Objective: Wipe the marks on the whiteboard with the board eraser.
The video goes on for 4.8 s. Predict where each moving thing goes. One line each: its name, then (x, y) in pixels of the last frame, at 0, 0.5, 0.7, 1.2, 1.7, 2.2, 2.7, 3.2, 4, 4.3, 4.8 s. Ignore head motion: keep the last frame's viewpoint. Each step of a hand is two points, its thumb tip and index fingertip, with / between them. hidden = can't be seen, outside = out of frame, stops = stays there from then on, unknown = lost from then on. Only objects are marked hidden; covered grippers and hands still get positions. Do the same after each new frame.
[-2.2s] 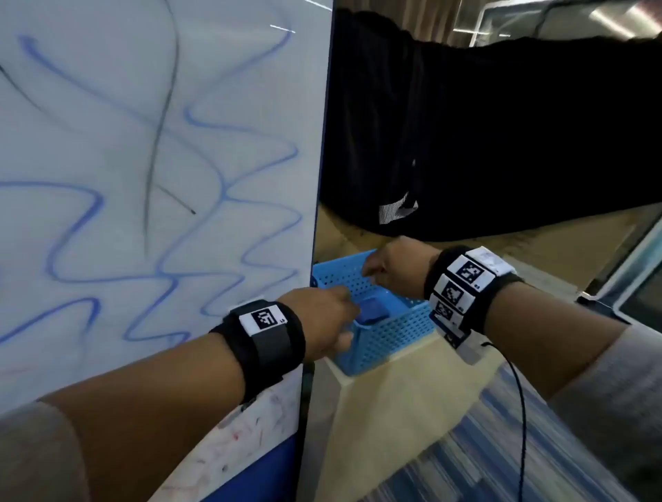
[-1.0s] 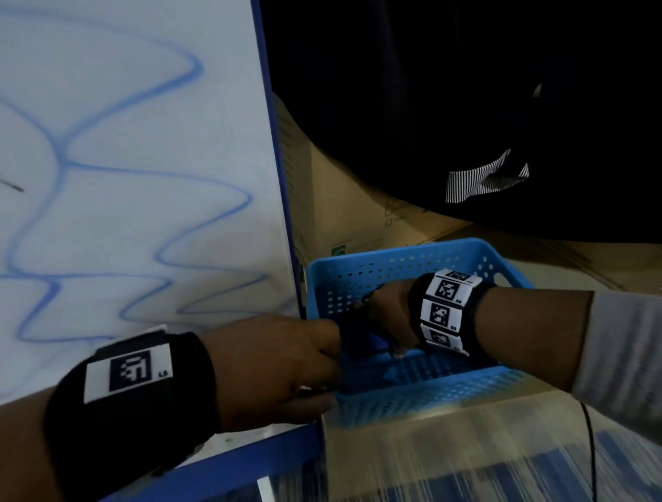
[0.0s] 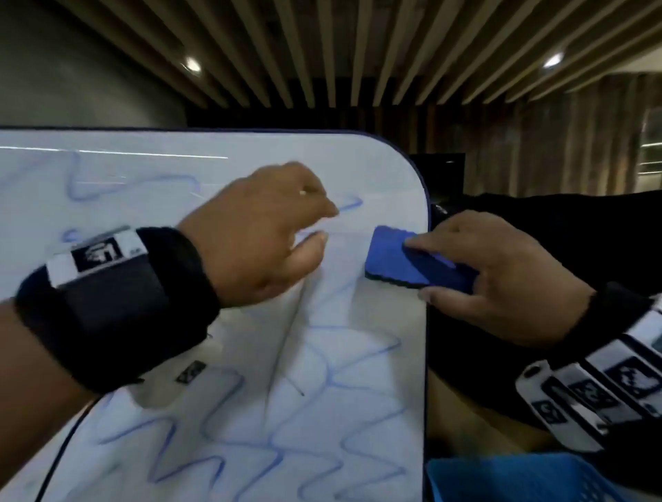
blue board eraser: (416, 261) (398, 279) (394, 238) (403, 302) (379, 207) (327, 211) (319, 267) (327, 199) (295, 217) (344, 213) (234, 277)
left hand: (324, 237)/(333, 212) (219, 157)/(224, 136) (211, 155)/(229, 128) (210, 155)/(233, 126) (202, 153)/(235, 127) (140, 148)/(176, 128) (135, 158)/(168, 129) (128, 151)/(170, 130) (126, 149)/(172, 129) (107, 147)/(166, 124) (136, 157)/(168, 119)
right hand: (423, 295)/(408, 242) (431, 315)/(411, 271) (419, 282)/(410, 232) (432, 335)/(417, 294) (401, 244)/(401, 204) (360, 248)/(351, 207) (361, 299)/(340, 263) (359, 235)/(355, 192) (322, 254)/(326, 212) (362, 248)/(374, 207) (287, 311)/(272, 270)

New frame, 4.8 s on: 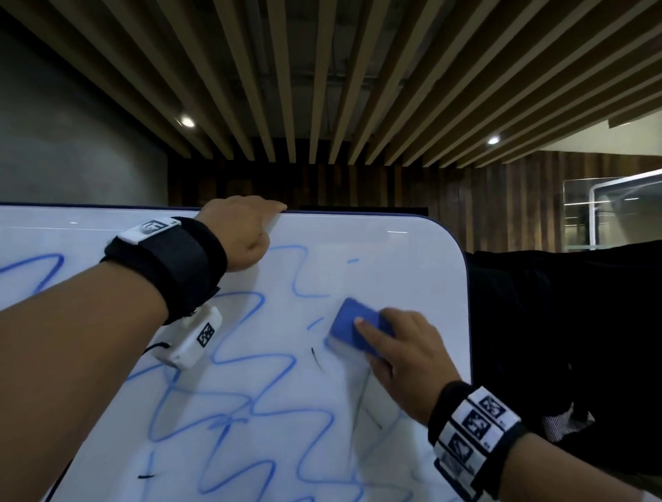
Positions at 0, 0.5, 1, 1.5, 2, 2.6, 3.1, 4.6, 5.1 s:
blue board eraser: (361, 328) (357, 282) (353, 259) (304, 334) (337, 286) (334, 357) (300, 367) (234, 337) (275, 275)
left hand: (261, 230)/(279, 199) (212, 234)/(236, 199) (209, 236)/(224, 196) (197, 236)/(219, 197) (197, 236)/(219, 198) (198, 237)/(217, 204) (183, 238)/(202, 208) (104, 240)/(136, 192) (97, 238)/(134, 192)
right hand: (377, 356)/(364, 321) (376, 305)/(358, 278) (363, 285)/(355, 252) (325, 347)/(300, 328) (359, 309)/(337, 281) (366, 374)/(335, 356) (332, 376)/(299, 364) (261, 356)/(229, 333) (291, 302)/(274, 270)

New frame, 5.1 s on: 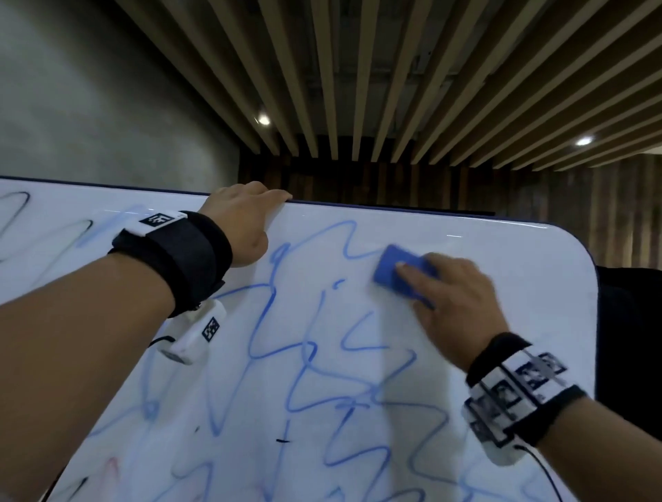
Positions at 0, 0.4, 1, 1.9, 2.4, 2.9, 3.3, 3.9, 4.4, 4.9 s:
blue board eraser: (403, 273) (405, 269) (387, 254) (297, 290) (290, 260) (381, 251) (328, 259) (257, 339) (378, 303) (401, 319)
left hand: (255, 227)/(283, 187) (258, 227)/(284, 188) (243, 218)/(279, 185) (200, 224)/(233, 184) (200, 224)/(234, 181) (198, 224)/(230, 183) (196, 226)/(229, 182) (197, 226)/(230, 181) (198, 225)/(231, 184) (199, 227)/(232, 189)
right hand: (418, 301)/(403, 268) (419, 300)/(405, 265) (400, 282)/(383, 250) (318, 317)/(295, 286) (308, 292)/(289, 254) (380, 278)/(384, 239) (328, 290)/(329, 248) (275, 372)/(257, 333) (380, 333)/(379, 294) (404, 352)/(400, 312)

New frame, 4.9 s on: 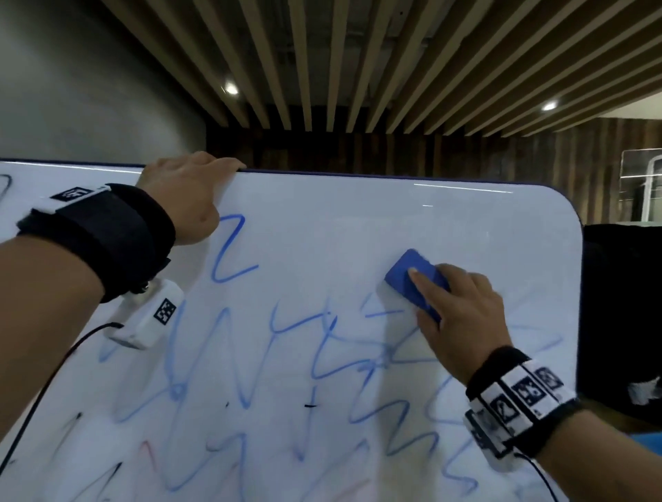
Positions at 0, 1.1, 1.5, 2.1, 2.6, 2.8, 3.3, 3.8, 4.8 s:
blue board eraser: (417, 283) (306, 327) (241, 310) (295, 264) (208, 351) (286, 228) (219, 283) (227, 284) (249, 240)
left hand: (207, 203)/(237, 162) (167, 198)/(203, 161) (125, 190)/(161, 161) (89, 199)/(115, 149) stops
right hand: (422, 313)/(415, 276) (329, 362)/(306, 327) (264, 345)/(238, 306) (302, 300)/(294, 259) (226, 386)/(196, 353) (288, 259)/(285, 217) (234, 315)/(216, 276) (245, 319)/(224, 281) (257, 271)/(248, 229)

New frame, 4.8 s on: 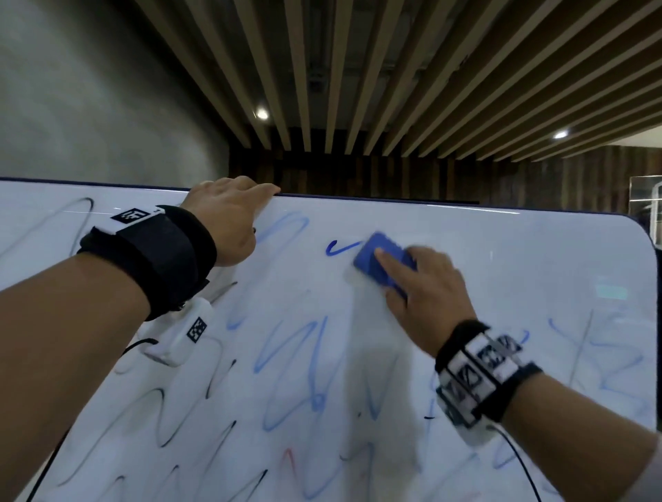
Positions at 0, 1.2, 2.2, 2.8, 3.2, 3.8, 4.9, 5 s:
blue board eraser: (385, 263) (331, 300) (356, 264) (380, 280) (369, 296) (401, 357) (315, 240) (259, 284)
left hand: (250, 224)/(272, 179) (251, 222)/(273, 176) (247, 225)/(270, 185) (239, 226)/(269, 191) (214, 222)/(245, 190) (189, 235)/(223, 192) (119, 222)/(168, 174) (119, 221)/(168, 174)
right hand: (392, 290)/(385, 252) (354, 330)/(328, 295) (372, 294)/(356, 256) (390, 309)/(380, 273) (385, 327)/(367, 292) (414, 397)/(401, 355) (330, 279)/(315, 234) (290, 325)/(255, 280)

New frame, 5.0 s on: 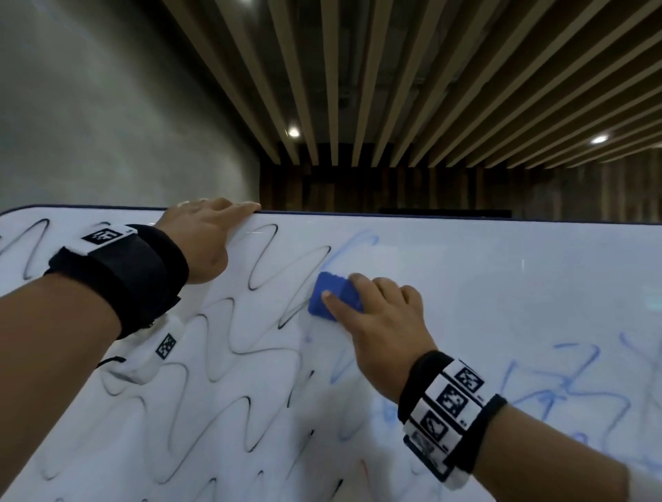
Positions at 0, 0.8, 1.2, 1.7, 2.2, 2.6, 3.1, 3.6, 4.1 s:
blue board eraser: (336, 298) (316, 261) (297, 274) (275, 342) (316, 321) (316, 365) (391, 361) (420, 373) (407, 388)
left hand: (216, 242)/(253, 198) (220, 239)/(245, 196) (217, 237)/(244, 198) (215, 240)/(242, 201) (214, 238)/(242, 198) (213, 238)/(242, 198) (213, 239)/(241, 200) (214, 241)/(243, 205) (219, 251)/(246, 210)
right hand: (366, 336)/(334, 294) (339, 309)/(313, 259) (320, 322)/(293, 275) (305, 382)/(273, 341) (346, 359)/(311, 320) (347, 408)/(312, 362) (400, 403)/(388, 353) (421, 413)/(416, 364) (409, 425)/(403, 378)

